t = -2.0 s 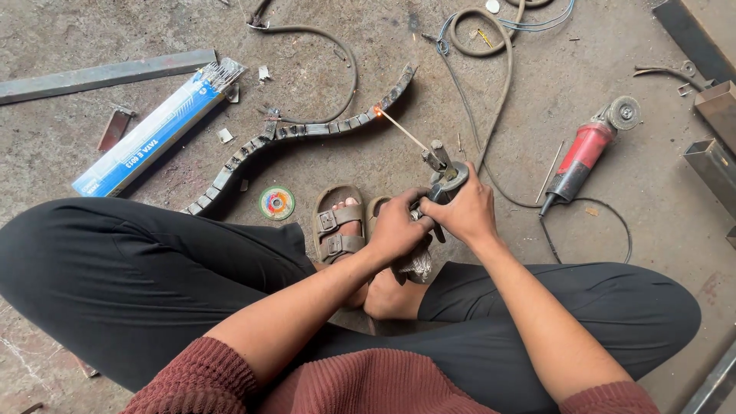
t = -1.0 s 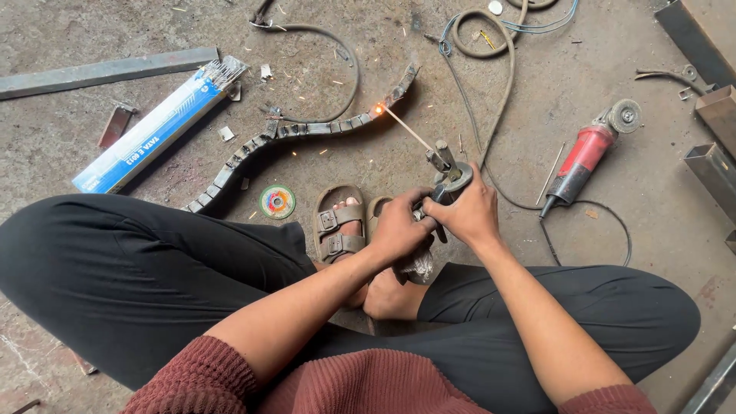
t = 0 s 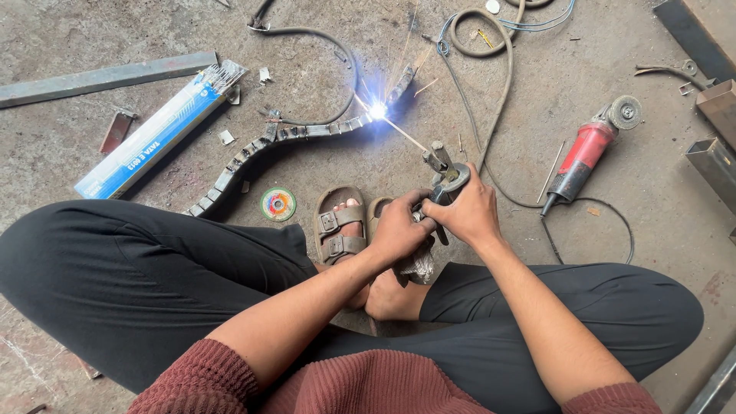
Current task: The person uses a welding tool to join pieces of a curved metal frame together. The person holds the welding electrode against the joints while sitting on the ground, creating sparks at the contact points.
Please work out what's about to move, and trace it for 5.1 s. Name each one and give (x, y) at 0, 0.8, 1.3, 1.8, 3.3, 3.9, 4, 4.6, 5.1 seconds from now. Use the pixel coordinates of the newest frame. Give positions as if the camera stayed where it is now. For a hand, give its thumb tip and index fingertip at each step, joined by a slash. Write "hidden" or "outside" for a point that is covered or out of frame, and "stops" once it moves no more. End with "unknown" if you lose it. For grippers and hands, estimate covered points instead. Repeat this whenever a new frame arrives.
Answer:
welding electrode holder with rod: (450, 181) (449, 181) (449, 180) (452, 179) (447, 179) (447, 179) (446, 182) (441, 155) (436, 164)
left hand: (432, 221)/(429, 193) (429, 219)/(427, 192) (429, 218)/(427, 191) (431, 218)/(428, 190) (428, 218)/(426, 189) (427, 217)/(425, 188) (427, 216)/(425, 187) (424, 198)/(420, 181) (421, 203)/(423, 196)
right hand: (427, 204)/(453, 174) (425, 201)/(450, 174) (425, 201)/(451, 173) (427, 200)/(453, 170) (424, 199)/(452, 170) (423, 198)/(448, 172) (423, 198)/(449, 170) (412, 174)/(441, 152) (410, 183)/(438, 159)

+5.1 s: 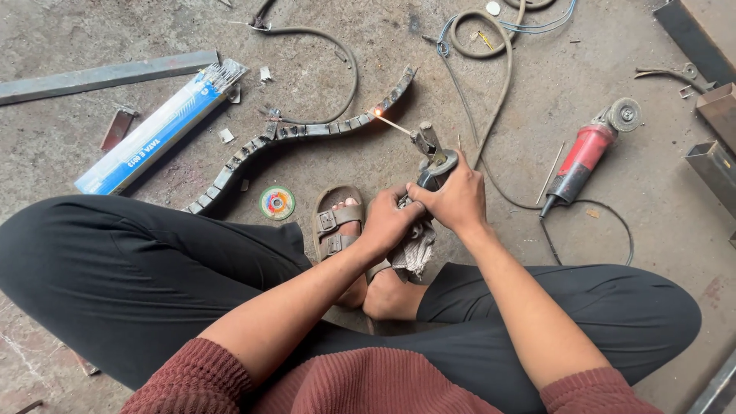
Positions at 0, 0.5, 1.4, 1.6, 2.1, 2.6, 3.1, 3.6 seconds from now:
welding electrode holder with rod: (437, 167) (435, 166) (434, 167) (437, 164) (435, 165) (435, 163) (433, 142) (426, 117)
left hand: (422, 206)/(424, 199) (418, 204)/(419, 199) (420, 203)/(419, 197) (420, 202)/(419, 194) (419, 203)/(417, 196) (421, 200)/(420, 195) (420, 176)/(417, 169) (406, 155)/(409, 147)
right hand: (410, 186)/(440, 162) (408, 186)/(436, 162) (408, 186)/(433, 163) (409, 183)/(435, 160) (408, 184)/(438, 161) (409, 182)/(437, 158) (405, 158)/(437, 135) (395, 137)/(442, 104)

